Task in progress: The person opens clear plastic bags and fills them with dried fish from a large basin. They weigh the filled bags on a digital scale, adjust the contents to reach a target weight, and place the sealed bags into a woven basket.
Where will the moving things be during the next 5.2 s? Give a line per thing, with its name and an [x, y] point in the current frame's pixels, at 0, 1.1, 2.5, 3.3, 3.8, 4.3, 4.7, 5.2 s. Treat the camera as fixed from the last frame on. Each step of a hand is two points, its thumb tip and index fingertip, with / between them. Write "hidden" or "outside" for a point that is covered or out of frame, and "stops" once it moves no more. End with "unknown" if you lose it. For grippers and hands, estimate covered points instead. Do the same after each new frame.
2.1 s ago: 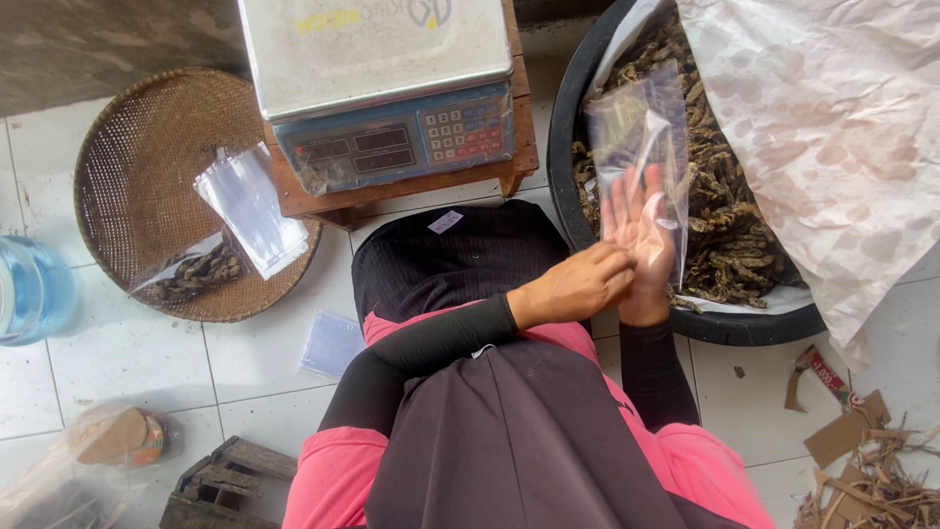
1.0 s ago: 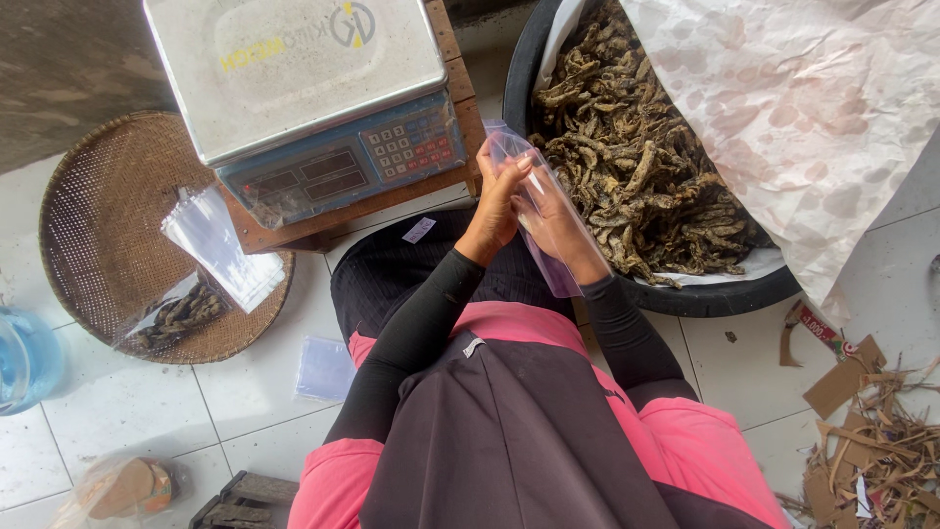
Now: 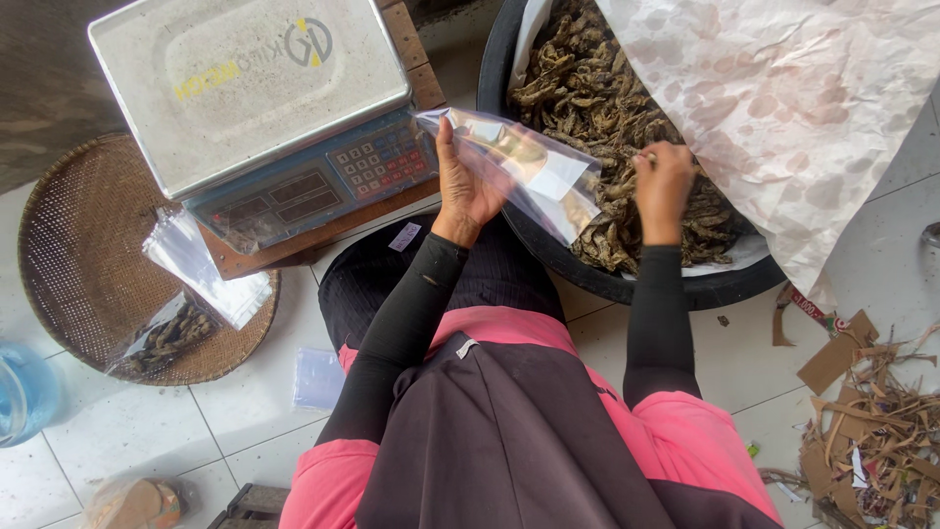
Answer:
clear plastic bag: [517, 169] [359, 123] [392, 129] [378, 135] [386, 140] [391, 151] stops
dried fish piece: [646, 157] [450, 130] [376, 128] [365, 135] [374, 143] [379, 149] stops
left hand: [442, 124]/[500, 118] [251, 153]/[276, 79] [289, 144]/[331, 66] [280, 153]/[311, 89] [289, 160]/[322, 85] [297, 166]/[327, 97] stops
right hand: [637, 155]/[645, 151] [491, 169]/[489, 157] [547, 102]/[533, 74] [552, 116]/[546, 98] [558, 167]/[558, 154] [555, 148]/[552, 135] [540, 146]/[551, 131] [510, 156]/[528, 154]

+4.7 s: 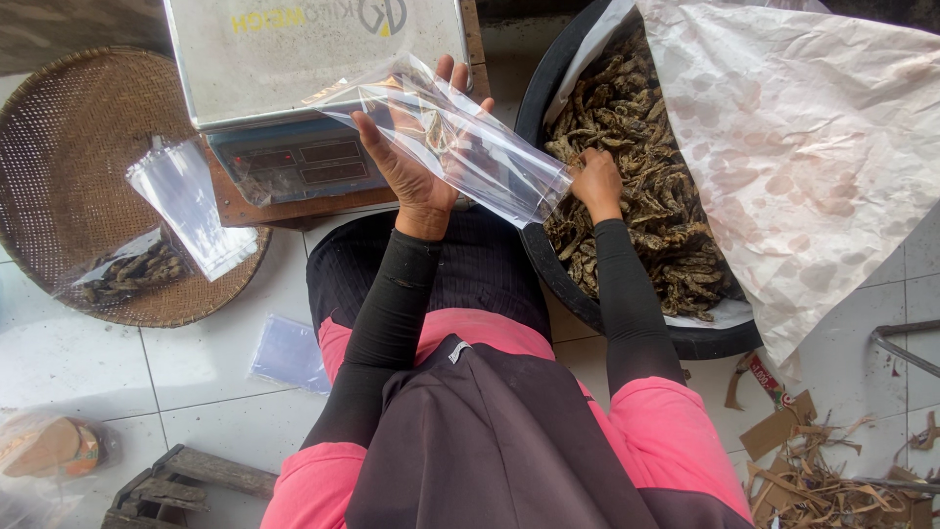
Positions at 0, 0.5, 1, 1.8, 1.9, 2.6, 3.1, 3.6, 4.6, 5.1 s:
clear plastic bag: [446, 138] [448, 139] [444, 135] [428, 129] [424, 129] [440, 127] [428, 141] [434, 178] [468, 255] [469, 213]
dried fish piece: [435, 134] [438, 131] [437, 128] [418, 124] [414, 125] [425, 126] [412, 139] [435, 187] hidden hidden
dried fish piece: hidden hidden hidden hidden hidden [593, 174] [541, 179] [487, 213] [434, 259] hidden
left hand: [354, 127]/[396, 65] [360, 123]/[399, 66] [359, 118]/[400, 61] [339, 113]/[377, 60] [335, 114]/[371, 63] [359, 131]/[368, 65] [355, 154]/[351, 80] [290, 177]/[374, 133] [390, 225]/[422, 220] [395, 224]/[422, 207]
right hand: [569, 171]/[582, 160] [540, 173]/[558, 176] [541, 183]/[561, 175] [575, 153]/[574, 127] [583, 143]/[577, 121] [605, 190]/[620, 194] [567, 200]/[582, 203] [525, 221]/[527, 202] [488, 289]/[450, 253] [627, 93]/[620, 84]

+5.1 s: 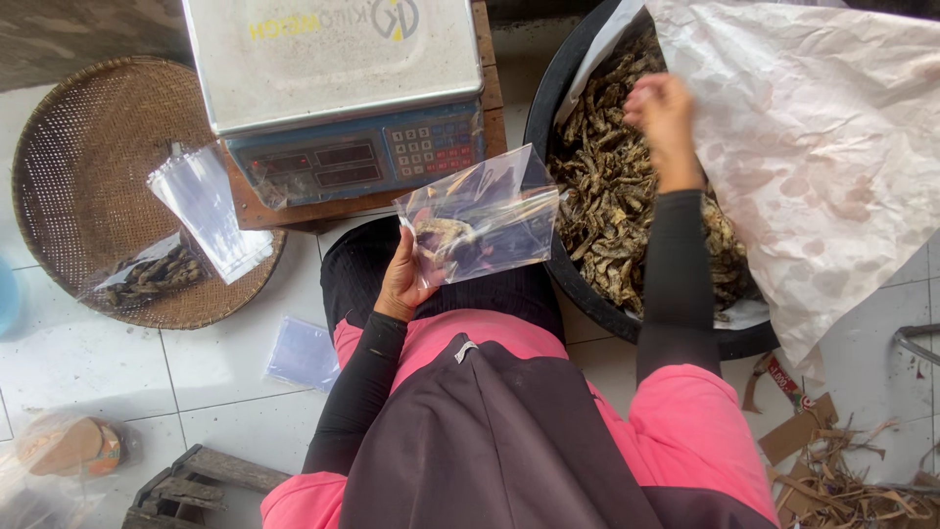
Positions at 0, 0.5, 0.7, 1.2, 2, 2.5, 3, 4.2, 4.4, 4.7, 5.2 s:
clear plastic bag: [477, 217] [485, 214] [505, 192] [548, 178] [521, 151] [524, 131] [551, 139] [538, 171] [522, 150] [519, 130] [527, 155]
dried fish piece: hidden [573, 115] [606, 117] [558, 151] hidden hidden hidden hidden hidden hidden hidden
dried fish piece: hidden hidden hidden hidden hidden hidden [695, 88] [521, 159] hidden hidden hidden
left hand: [404, 229]/[430, 211] [413, 217]/[431, 198] [430, 201]/[447, 181] [471, 178]/[480, 151] [458, 171]/[476, 153] [458, 150]/[479, 134] [476, 154]/[490, 136] [465, 173]/[482, 156] [447, 165]/[469, 149] [438, 157]/[463, 141] [451, 168]/[466, 149]
right hand: [636, 97]/[629, 88] [571, 121]/[585, 99] [631, 118]/[637, 111] [619, 166]/[605, 141] [708, 62]/[681, 65] [623, 83]/[644, 50] [727, 93]/[730, 91] [686, 120]/[662, 114] [658, 79]/[654, 75] [555, 117]/[563, 98] [710, 143]/[703, 129]

